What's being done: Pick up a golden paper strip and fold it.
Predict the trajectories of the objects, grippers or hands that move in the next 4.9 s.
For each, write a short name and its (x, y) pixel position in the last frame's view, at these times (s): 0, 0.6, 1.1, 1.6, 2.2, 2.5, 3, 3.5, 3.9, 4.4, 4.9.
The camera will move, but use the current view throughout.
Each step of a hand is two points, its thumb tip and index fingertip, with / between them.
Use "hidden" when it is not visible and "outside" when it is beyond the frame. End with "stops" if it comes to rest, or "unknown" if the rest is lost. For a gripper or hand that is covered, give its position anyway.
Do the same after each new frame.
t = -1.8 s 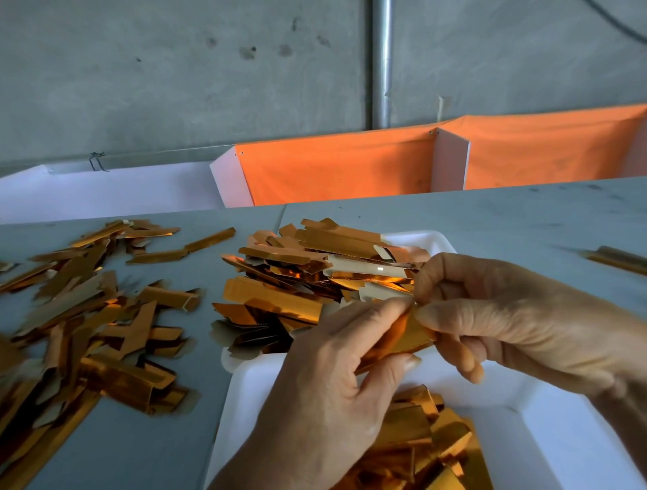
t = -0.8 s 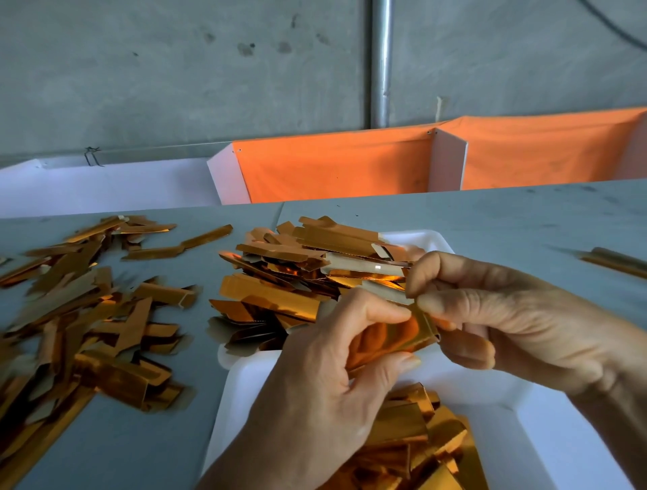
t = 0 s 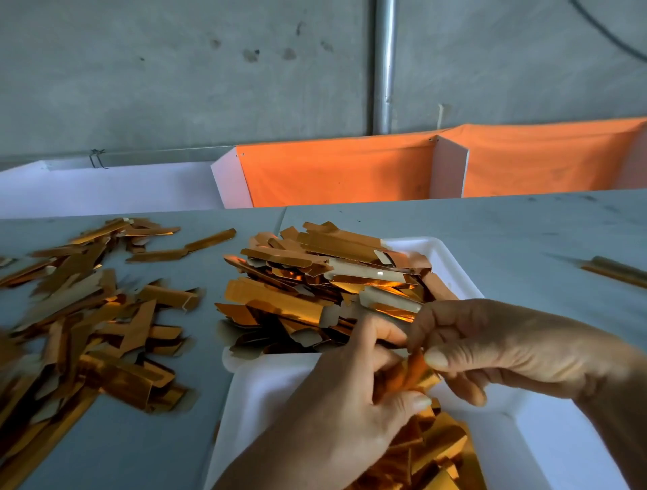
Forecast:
golden paper strip: (399, 379) hidden hidden (364, 437) stops
golden paper strip: hidden hidden hidden hidden (395, 317) (392, 336) (397, 320) (408, 319) (405, 317) (394, 315) (400, 326)
left hand: (444, 389)/(424, 333) (427, 380)/(420, 370) (413, 357)/(419, 350) (387, 324)/(398, 296) (386, 313)/(403, 301) (384, 329)/(411, 321) (423, 341)/(387, 259) (414, 339)/(397, 305) (412, 344)/(413, 280) (404, 348)/(409, 285) (405, 360)/(410, 289)
right hand: (431, 372)/(414, 360) (393, 267)/(368, 245) (394, 276)/(374, 255) (433, 245)/(427, 247) (432, 299)/(425, 288) (450, 284)/(405, 251) (447, 284)/(423, 308) (446, 317)/(419, 319) (446, 299)/(431, 295) (448, 308)/(438, 293) (417, 322)/(440, 318)

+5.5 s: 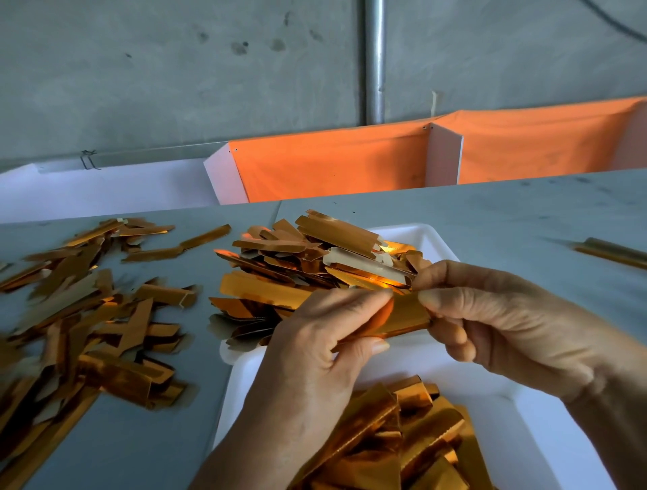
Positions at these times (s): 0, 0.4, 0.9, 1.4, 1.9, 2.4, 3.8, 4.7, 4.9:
golden paper strip: (389, 316) (390, 317) (393, 320) (397, 323) (393, 325) (387, 303) (375, 322) (372, 315) (372, 315)
left hand: (384, 341)/(398, 278) (392, 348)/(402, 283) (381, 342)/(402, 289) (390, 344)/(409, 291) (398, 350)/(416, 294) (365, 311)/(381, 220) (408, 335)/(409, 294) (409, 326)/(394, 284) (410, 336)/(414, 289)
right hand: (428, 315)/(416, 294) (430, 311)/(421, 296) (417, 312)/(417, 299) (437, 315)/(426, 292) (449, 303)/(427, 294) (410, 343)/(406, 332) (387, 304)/(378, 304) (414, 282)/(399, 294) (412, 291)/(403, 286)

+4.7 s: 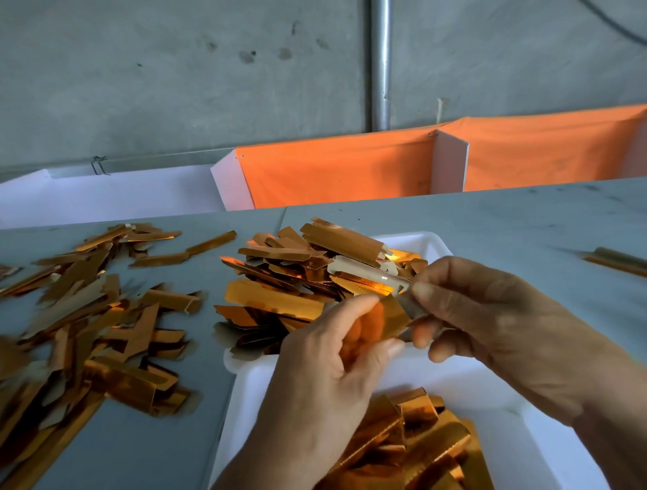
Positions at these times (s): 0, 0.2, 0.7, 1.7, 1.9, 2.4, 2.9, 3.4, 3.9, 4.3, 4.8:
golden paper strip: (376, 327) (376, 328) (385, 338) (387, 348) (386, 344) (388, 351) (387, 353) (392, 352) (397, 350) (397, 355) (403, 406)
left hand: (414, 339)/(399, 296) (415, 350)/(419, 302) (424, 372)/(431, 308) (426, 375)/(440, 315) (419, 376)/(428, 309) (424, 376)/(432, 323) (424, 379)/(433, 328) (419, 374)/(424, 306) (422, 366)/(439, 317) (431, 379)/(443, 325) (446, 405)/(424, 331)
right hand: (419, 295)/(404, 307) (417, 304)/(407, 298) (423, 304)/(425, 314) (424, 346)/(424, 330) (441, 316)/(408, 312) (438, 347)/(420, 330) (434, 349)/(425, 336) (420, 338)/(415, 340) (422, 337)/(423, 333) (436, 354)/(424, 339) (443, 274)/(438, 275)

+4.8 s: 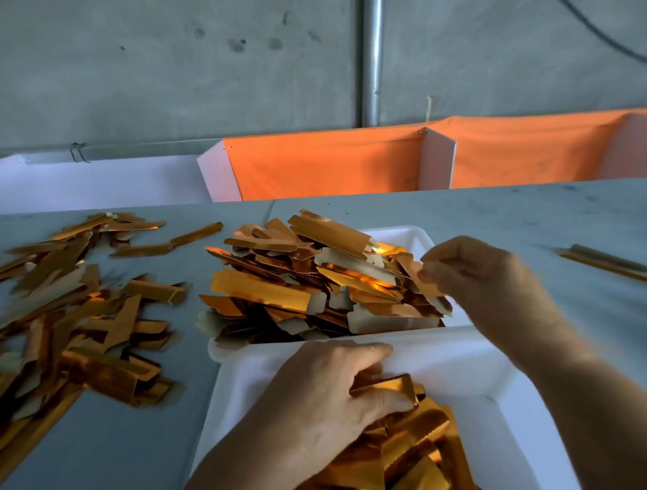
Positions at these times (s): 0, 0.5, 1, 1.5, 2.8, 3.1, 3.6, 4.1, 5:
golden paper strip: (384, 389) (357, 400) stops
golden paper strip: hidden hidden hidden (371, 300) (384, 298) (380, 302) (361, 293) (362, 297) (372, 286)
left hand: (426, 389)/(407, 319) (389, 340)/(392, 307) (386, 341)/(395, 308) (352, 299)/(361, 277) (381, 312)/(369, 296) (369, 321)/(374, 306) (378, 320)/(380, 288) (384, 321)/(398, 288) (379, 326)/(371, 245)
right hand: (427, 264)/(422, 266) (405, 299)/(407, 269) (421, 279)/(414, 268) (388, 327)/(378, 313) (391, 288)/(378, 260) (398, 280)/(382, 257) (352, 311)/(383, 286) (373, 306)/(373, 308) (375, 304)/(379, 289)

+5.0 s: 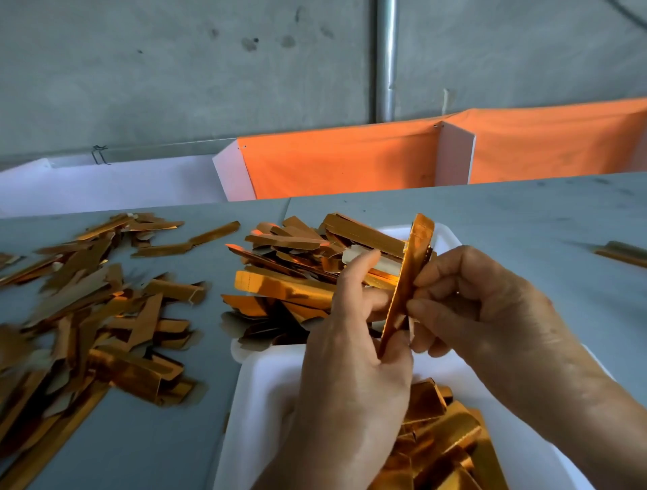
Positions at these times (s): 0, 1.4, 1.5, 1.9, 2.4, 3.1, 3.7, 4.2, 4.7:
golden paper strip: (403, 288) (420, 324) (415, 323) (409, 329) (409, 317) (420, 324) (422, 337) (437, 334) (421, 331)
left hand: (411, 330)/(405, 245) (398, 291)/(422, 330) (383, 281)/(403, 319) (395, 303)/(413, 336) (462, 351)/(412, 263) (404, 364)/(400, 302) (405, 368)/(408, 330) (407, 394)/(424, 323) (413, 348)/(432, 301)
right hand: (406, 307)/(412, 292) (453, 269)/(428, 299) (440, 274)/(420, 297) (455, 267)/(418, 267) (454, 274)/(462, 316) (435, 346)/(448, 335) (421, 343)/(418, 341) (450, 335)/(434, 333) (434, 335)/(415, 331)

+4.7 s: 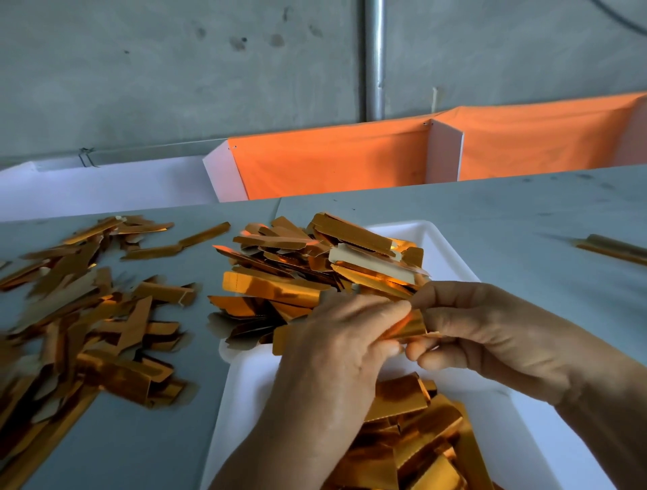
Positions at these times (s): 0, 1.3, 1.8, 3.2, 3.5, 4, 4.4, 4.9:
golden paper strip: (402, 326) (382, 306) (367, 311) (371, 320) (369, 319) (371, 318) (384, 326) (388, 328)
left hand: (395, 343)/(412, 297) (383, 323)/(390, 269) (392, 329)/(399, 282) (398, 337)/(398, 301) (394, 335)/(394, 302) (391, 331)/(395, 297) (388, 339)/(402, 303) (395, 341)/(409, 305)
right hand: (414, 330)/(396, 326) (417, 300)/(406, 291) (416, 309)/(400, 300) (426, 328)/(407, 301) (429, 333)/(410, 298) (414, 318)/(410, 299) (415, 328)/(406, 312) (420, 323)/(408, 304)

